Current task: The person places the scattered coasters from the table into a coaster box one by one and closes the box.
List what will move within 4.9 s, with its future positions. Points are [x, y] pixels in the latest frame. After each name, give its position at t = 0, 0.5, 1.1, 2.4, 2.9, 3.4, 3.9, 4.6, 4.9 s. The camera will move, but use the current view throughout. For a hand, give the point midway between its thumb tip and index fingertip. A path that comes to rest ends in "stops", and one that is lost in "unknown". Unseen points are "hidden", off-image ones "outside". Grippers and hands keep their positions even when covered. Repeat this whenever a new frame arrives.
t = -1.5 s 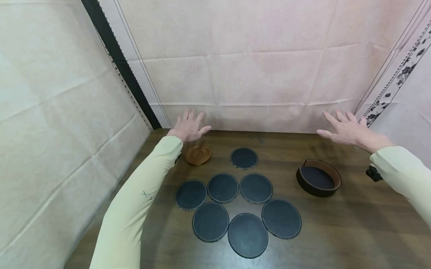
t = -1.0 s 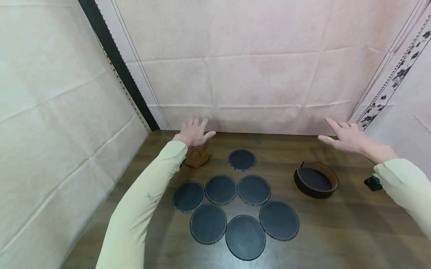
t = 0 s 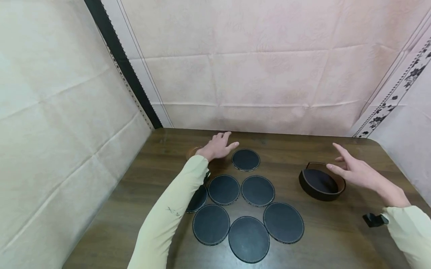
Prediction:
round black coaster: [246, 160] [246, 160] [249, 160] [261, 155] [279, 151] [293, 156] [305, 161] [311, 173] [310, 178]
round brown leather coaster box: [322, 182] [311, 178] stops
left hand: [233, 137] [242, 149] [247, 156] [255, 141] [268, 140] [279, 146] [289, 152] [300, 165] [301, 163]
right hand: [328, 154] [323, 166] [322, 172] stops

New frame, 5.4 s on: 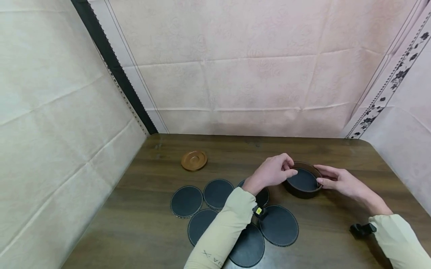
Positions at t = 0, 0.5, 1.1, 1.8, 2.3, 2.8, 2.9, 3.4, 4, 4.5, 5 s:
round black coaster: [279, 226] [279, 226] [279, 226] [280, 228] [279, 227] [281, 223] [284, 220] [289, 199] [292, 175] [297, 165] [301, 170]
left hand: [293, 170] [293, 193] [290, 215] [285, 225] [283, 214] [283, 206] [284, 203] [284, 184] [281, 164] [284, 157] [288, 160]

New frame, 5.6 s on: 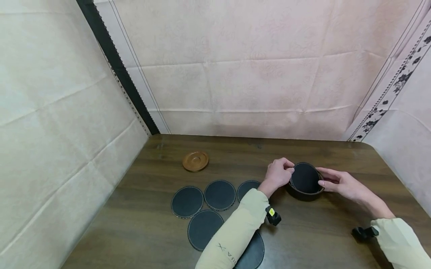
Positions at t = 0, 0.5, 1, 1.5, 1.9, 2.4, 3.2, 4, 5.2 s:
round black coaster: [248, 191] [248, 191] [248, 191] [248, 191] [248, 191] [257, 199] [255, 197] [262, 193] [288, 171]
left hand: [293, 167] [290, 162] [284, 165] [270, 181] [262, 187] [260, 194] [257, 188] [265, 180] [276, 159]

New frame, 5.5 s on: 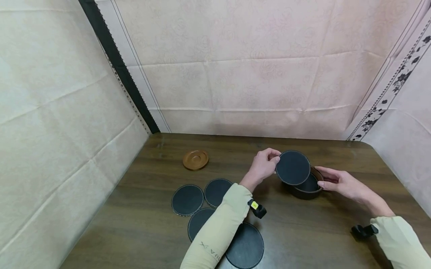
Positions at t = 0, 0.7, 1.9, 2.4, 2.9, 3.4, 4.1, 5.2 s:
round black coaster: [293, 168] [304, 170] [303, 181] stops
round black coaster: [244, 246] [244, 246] [244, 246] [244, 246] [244, 246] [244, 246] [243, 245] [253, 241]
left hand: [279, 157] [290, 160] [299, 169] [289, 178] [274, 193] [259, 212] [254, 232] [258, 227]

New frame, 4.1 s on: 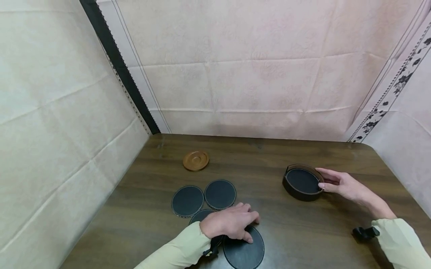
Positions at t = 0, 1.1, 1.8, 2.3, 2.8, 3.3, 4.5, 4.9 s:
round black coaster: [244, 247] [253, 242] [284, 215] [294, 185] [296, 166] [301, 169] [303, 180] [303, 180]
left hand: [255, 234] [259, 228] [279, 200] [284, 172] [282, 157] [287, 161] [284, 168] [274, 177]

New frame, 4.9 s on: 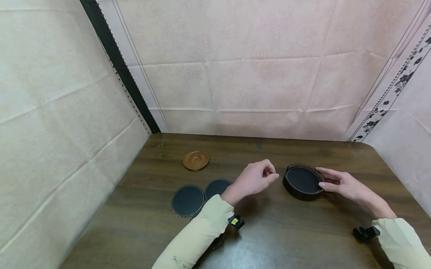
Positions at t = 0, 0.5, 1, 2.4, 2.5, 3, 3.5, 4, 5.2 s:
round black coaster: [216, 241] [216, 241] [216, 241] [206, 231] [207, 231] [215, 227] [241, 213] [264, 194] [292, 164]
left hand: [274, 176] [260, 196] [238, 212] [218, 224] [218, 223] [223, 215] [243, 199] [260, 180] [278, 157]

